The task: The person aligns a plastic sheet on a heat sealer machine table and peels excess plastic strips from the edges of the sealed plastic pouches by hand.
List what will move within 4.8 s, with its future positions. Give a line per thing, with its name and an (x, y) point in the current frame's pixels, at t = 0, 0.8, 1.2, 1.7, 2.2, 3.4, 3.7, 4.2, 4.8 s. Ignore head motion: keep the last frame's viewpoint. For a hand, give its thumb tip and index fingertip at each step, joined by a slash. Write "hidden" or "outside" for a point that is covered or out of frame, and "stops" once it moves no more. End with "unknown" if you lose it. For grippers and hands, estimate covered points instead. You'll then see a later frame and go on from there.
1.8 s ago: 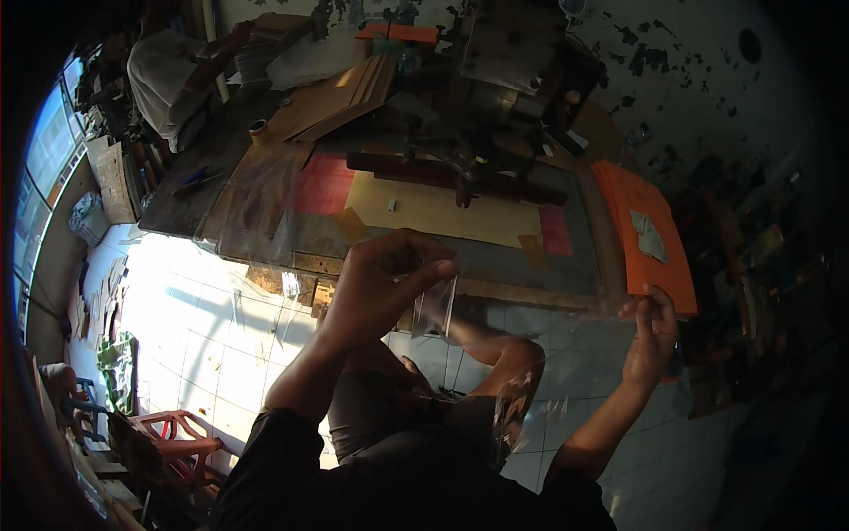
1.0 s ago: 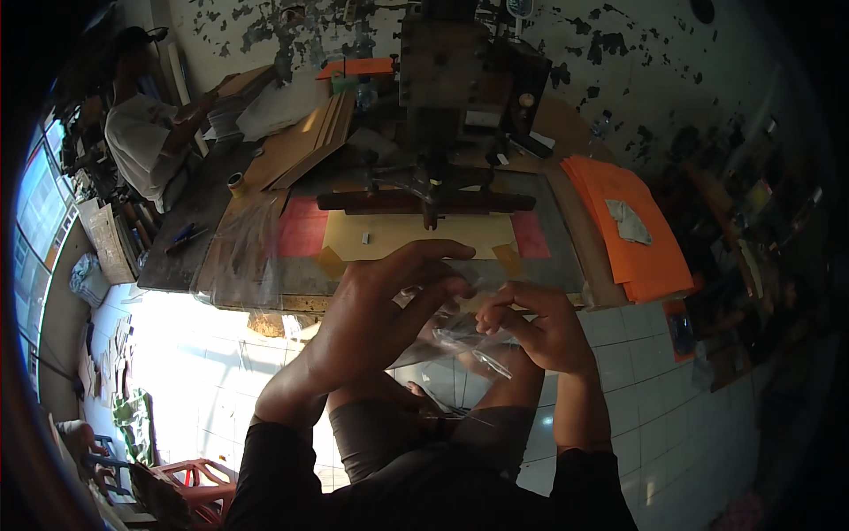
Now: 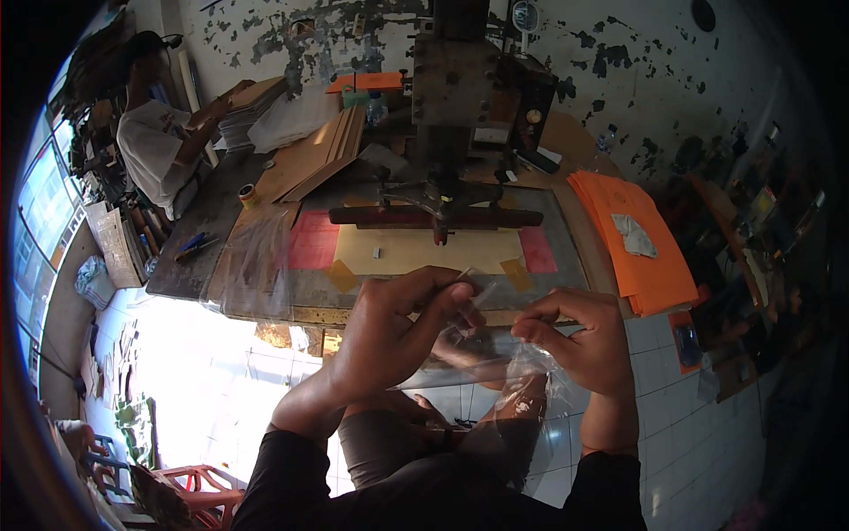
clear plastic pouch sheet: (491, 372) (466, 371) (472, 373) (444, 358) (427, 332) (437, 332) stops
left hand: (465, 290)/(470, 293) (441, 295)/(446, 292) (441, 294)/(446, 298) (353, 243)/(364, 240) (264, 207)/(281, 207) (260, 211)/(277, 214) (263, 211)/(280, 213) (267, 215)/(283, 216) (266, 222)/(282, 221)
right hand: (519, 332)/(523, 321) (501, 340)/(506, 327) (505, 341)/(510, 330) (525, 337)/(529, 330) (545, 307)/(543, 293) (561, 299)/(556, 284) (552, 307)/(552, 297) (550, 305)/(561, 301) (568, 289)/(583, 279)

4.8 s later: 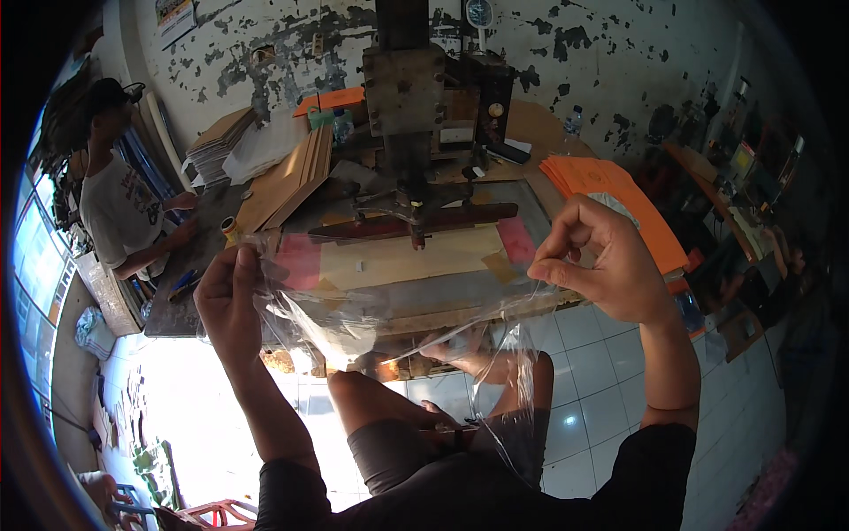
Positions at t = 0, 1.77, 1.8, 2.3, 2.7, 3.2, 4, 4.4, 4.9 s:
clear plastic pouch sheet: (418, 332) (465, 344) (462, 341) (441, 326) (445, 320) (446, 321) (443, 318) stops
left hand: (243, 252)/(258, 249) (358, 299)/(362, 302) (361, 292)/(365, 298) (372, 257)/(366, 254) (369, 267)/(368, 264) (373, 272)/(370, 262) (389, 291)/(373, 266) stops
right hand: (537, 273)/(552, 261) (583, 270)/(591, 263) (559, 258)/(566, 250) (481, 240)/(485, 236) (481, 240)/(481, 236) (487, 247)/(476, 240) (481, 268)/(477, 244) stops

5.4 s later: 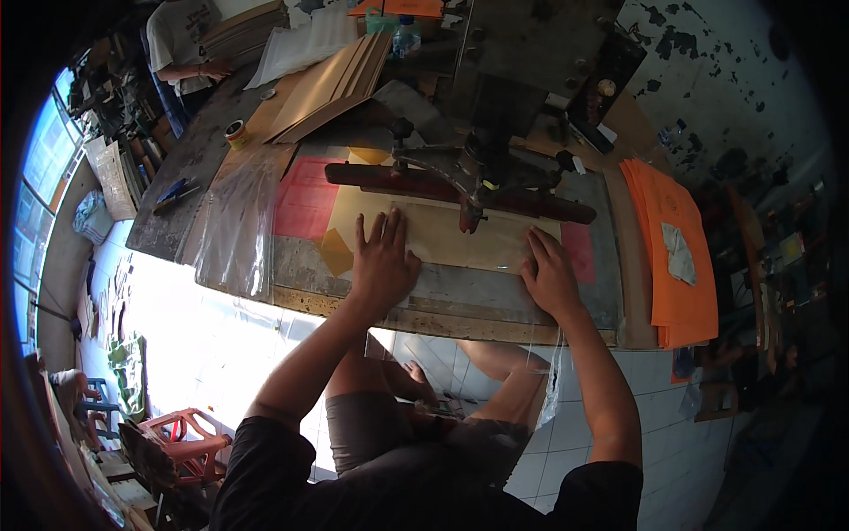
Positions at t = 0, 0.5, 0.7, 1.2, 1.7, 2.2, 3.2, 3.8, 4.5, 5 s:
left hand: (409, 255)/(400, 218) (409, 255)/(400, 216) (411, 254)/(401, 216) (417, 252)/(405, 214) (415, 249)/(402, 212) (415, 247)/(401, 210) (412, 249)/(399, 212) (412, 250)/(400, 213) (344, 299)/(336, 273) (344, 313)/(324, 288)

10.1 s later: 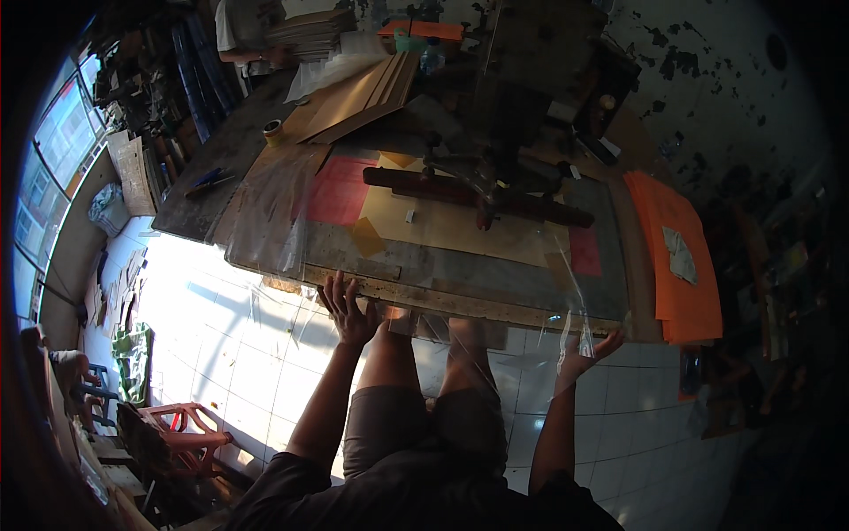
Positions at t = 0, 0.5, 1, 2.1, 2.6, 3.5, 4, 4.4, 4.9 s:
clear plastic pouch sheet: (472, 296) (472, 296) (472, 296) (472, 296) (472, 296) (469, 304) (518, 317) (493, 315) (484, 322)
left hand: (370, 299)/(352, 279) (370, 299)/(352, 280) (371, 301)/(353, 281) (372, 297)/(354, 276) (365, 307)/(354, 277) (381, 293)/(370, 267) (434, 273)/(435, 268) (389, 284)/(393, 274) (368, 281)/(369, 271)
right hand: (580, 332)/(616, 329) (582, 338)/(617, 329) (577, 333)/(616, 328) (581, 345)/(615, 327) (619, 338)/(620, 322) (577, 341)/(573, 338) (632, 370)/(622, 367) (623, 358)/(616, 352) (620, 367)/(612, 359)

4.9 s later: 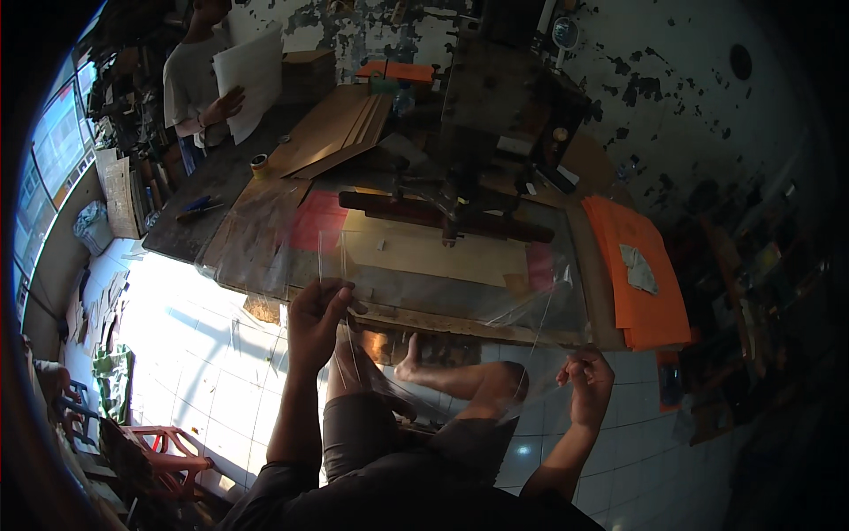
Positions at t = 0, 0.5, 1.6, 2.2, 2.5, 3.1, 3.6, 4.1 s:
clear plastic pouch sheet: (448, 332) (416, 372) (315, 350) (395, 389) (384, 388) (366, 383) (379, 372) (386, 358)
left hand: (347, 294)/(348, 287) (389, 397)/(387, 383) (301, 365)/(313, 360) (419, 432)/(427, 421) (408, 420)/(415, 409) (395, 397)/(402, 378) (381, 376)/(383, 352) (389, 381)/(398, 361)
right hand: (575, 364)/(569, 359) (488, 388)/(496, 381) (394, 472)/(379, 464) (406, 470)/(400, 466) (400, 469)/(394, 466) (394, 456)/(388, 458) (416, 448)/(411, 453) (478, 381)/(460, 370)

